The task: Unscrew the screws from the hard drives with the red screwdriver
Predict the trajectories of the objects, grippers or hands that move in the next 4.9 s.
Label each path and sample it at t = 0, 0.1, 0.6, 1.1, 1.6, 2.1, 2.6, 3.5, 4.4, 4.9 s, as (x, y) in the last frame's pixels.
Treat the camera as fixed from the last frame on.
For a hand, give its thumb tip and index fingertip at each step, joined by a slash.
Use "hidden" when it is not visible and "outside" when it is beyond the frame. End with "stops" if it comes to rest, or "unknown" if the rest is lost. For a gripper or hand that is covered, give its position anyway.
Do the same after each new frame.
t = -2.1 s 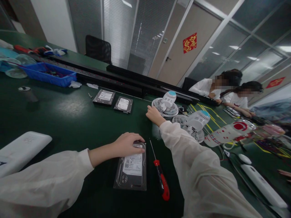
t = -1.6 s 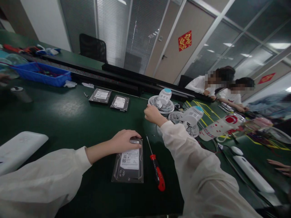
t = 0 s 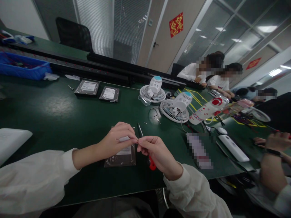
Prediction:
red and black screwdriver: (151, 162) (151, 162) (151, 162) (151, 162) (151, 162) (151, 162) (151, 162) (151, 162) (151, 162) (146, 149)
left hand: (138, 140)/(137, 142) (136, 142)/(137, 143) (135, 146)/(136, 148) (134, 143)/(132, 145) (131, 141)/(132, 145) (127, 139)/(130, 142) (128, 139)/(129, 143) (128, 139)/(129, 143) (128, 139)/(130, 143) (129, 148)/(130, 143)
right hand: (137, 140)/(136, 145) (138, 141)/(137, 147) (136, 148)/(137, 152) (136, 147)/(135, 149) (135, 145)/(134, 148) (135, 146)/(134, 147) (134, 146)/(134, 148) (134, 144)/(135, 146) (133, 142)/(135, 144) (142, 159)/(149, 149)

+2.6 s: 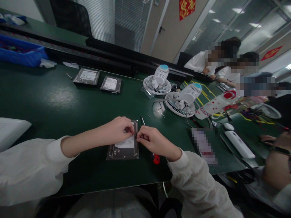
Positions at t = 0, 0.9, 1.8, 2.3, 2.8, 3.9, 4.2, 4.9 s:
red and black screwdriver: (155, 156) (155, 156) (155, 156) (151, 144) (184, 128) (178, 114) (171, 114) (166, 115)
left hand: (131, 133)/(132, 136) (131, 133)/(133, 136) (131, 133)/(133, 136) (133, 141)/(133, 137) (133, 143)/(133, 136) (136, 156)/(139, 141) stops
right hand: (137, 140)/(137, 142) (137, 138)/(138, 140) (136, 135)/(138, 138) (146, 153)/(152, 144) (181, 124)/(188, 120) (175, 108)/(187, 97) (170, 110)/(180, 98) (164, 110)/(175, 95)

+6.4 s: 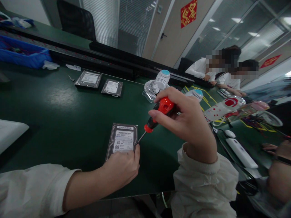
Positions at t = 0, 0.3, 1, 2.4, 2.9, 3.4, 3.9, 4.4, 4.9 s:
right hand: (148, 113)/(155, 107) (149, 112)/(156, 108) (151, 114)/(157, 111) (155, 114)/(152, 105) (153, 114)/(155, 108) (146, 113)/(152, 107) (149, 114)/(150, 109) (151, 108)/(155, 108) (155, 116)/(151, 105)

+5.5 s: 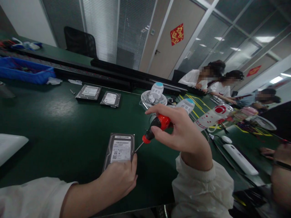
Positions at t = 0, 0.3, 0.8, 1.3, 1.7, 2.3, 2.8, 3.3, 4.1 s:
right hand: (150, 126)/(145, 116) (150, 123)/(147, 118) (152, 124)/(151, 113) (146, 125)/(151, 118) (147, 126)/(149, 119) (150, 124)/(147, 118) (152, 124)/(150, 118) (147, 123)/(151, 119) (146, 119)/(150, 118)

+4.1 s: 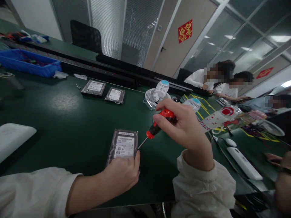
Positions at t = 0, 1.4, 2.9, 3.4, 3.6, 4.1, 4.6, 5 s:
right hand: (153, 116)/(157, 116) (161, 115)/(152, 107) (153, 120)/(157, 114) (156, 125)/(157, 116) (156, 124)/(156, 116) (153, 121)/(159, 118) (154, 125)/(157, 117) (154, 123)/(155, 115)

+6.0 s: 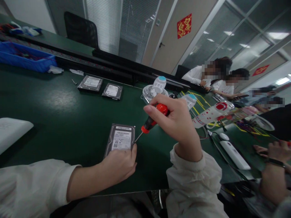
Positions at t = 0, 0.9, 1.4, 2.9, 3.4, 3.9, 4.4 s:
right hand: (145, 107)/(150, 113) (151, 113)/(152, 108) (150, 116)/(151, 112) (148, 115)/(152, 110) (152, 117)/(150, 107) (151, 116)/(154, 111) (155, 121)/(153, 114)

